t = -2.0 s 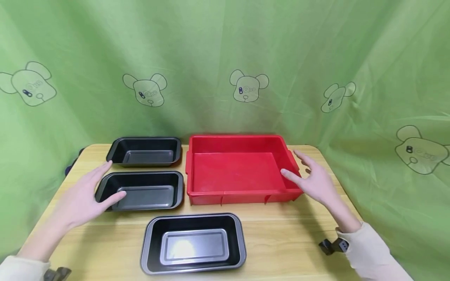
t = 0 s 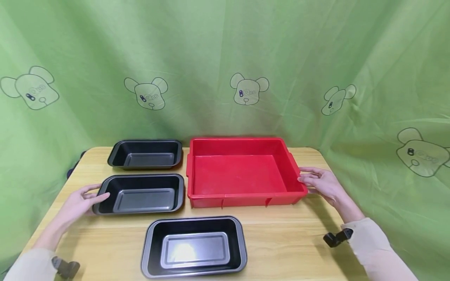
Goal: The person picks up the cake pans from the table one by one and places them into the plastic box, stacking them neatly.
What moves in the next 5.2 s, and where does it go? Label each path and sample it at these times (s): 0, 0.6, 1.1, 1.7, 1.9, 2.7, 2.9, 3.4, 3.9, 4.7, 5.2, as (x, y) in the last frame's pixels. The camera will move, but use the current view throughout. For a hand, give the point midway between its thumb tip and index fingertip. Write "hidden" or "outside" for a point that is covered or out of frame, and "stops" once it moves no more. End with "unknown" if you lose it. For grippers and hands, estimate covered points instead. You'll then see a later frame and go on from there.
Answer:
black metal loaf pan: (141, 194) (140, 194) (140, 194) (137, 196) (135, 195) (126, 192) (126, 189) (136, 181) (155, 172) (194, 164) (213, 165)
left hand: (117, 188) (122, 188) (122, 191) (117, 193) (113, 194) (99, 191) (99, 189) (108, 178) (129, 167) (171, 157) (191, 158)

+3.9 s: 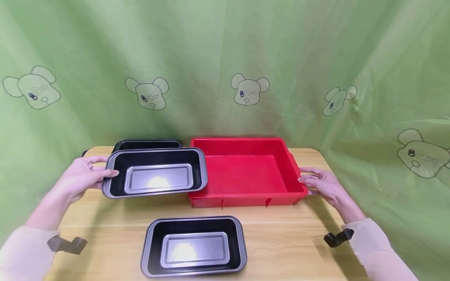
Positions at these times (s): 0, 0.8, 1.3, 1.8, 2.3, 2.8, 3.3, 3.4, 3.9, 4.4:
black metal loaf pan: (155, 173) (195, 164) (215, 165) (231, 163) (243, 164) (249, 165) (254, 167) (254, 168) (253, 171) (252, 172)
left hand: (130, 167) (171, 157) (192, 158) (208, 156) (219, 157) (227, 159) (232, 161) (232, 162) (233, 165) (231, 166)

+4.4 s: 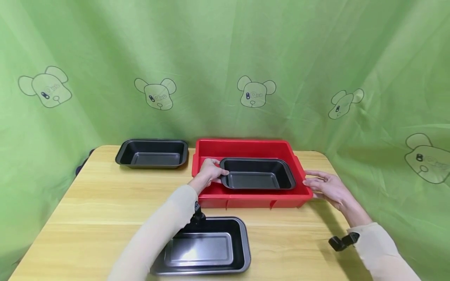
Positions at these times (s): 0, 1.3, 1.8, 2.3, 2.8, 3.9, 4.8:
left hand: (236, 167) (227, 161) (207, 163) (184, 174) (171, 196) (176, 230) (175, 232)

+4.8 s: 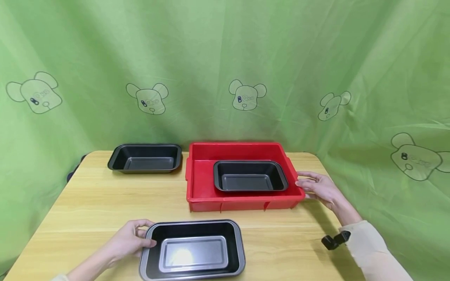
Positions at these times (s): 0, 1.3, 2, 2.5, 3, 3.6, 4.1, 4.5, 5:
black metal loaf pan: (193, 250) (191, 243) (193, 228) (201, 212) (214, 198) (223, 182) (228, 171) (235, 170) (241, 167)
left hand: (169, 236) (168, 225) (167, 209) (174, 193) (187, 179) (197, 166) (204, 159) (212, 157) (219, 154)

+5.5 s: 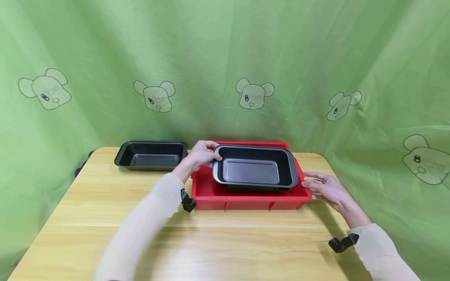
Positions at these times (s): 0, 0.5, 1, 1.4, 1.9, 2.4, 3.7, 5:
black metal loaf pan: (255, 166) (256, 169) (257, 171) (257, 172) stops
left hand: (233, 154) (236, 156) (237, 159) (237, 160) (239, 160) (238, 161) (223, 150) (156, 142)

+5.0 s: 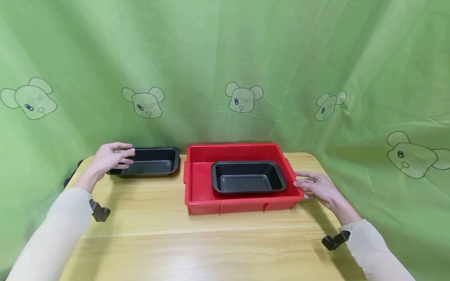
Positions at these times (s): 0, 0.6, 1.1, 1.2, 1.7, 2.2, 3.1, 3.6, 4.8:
left hand: (147, 148) (121, 157) (118, 165) (119, 165) (122, 162) (126, 161) (127, 165) (126, 168) (122, 171)

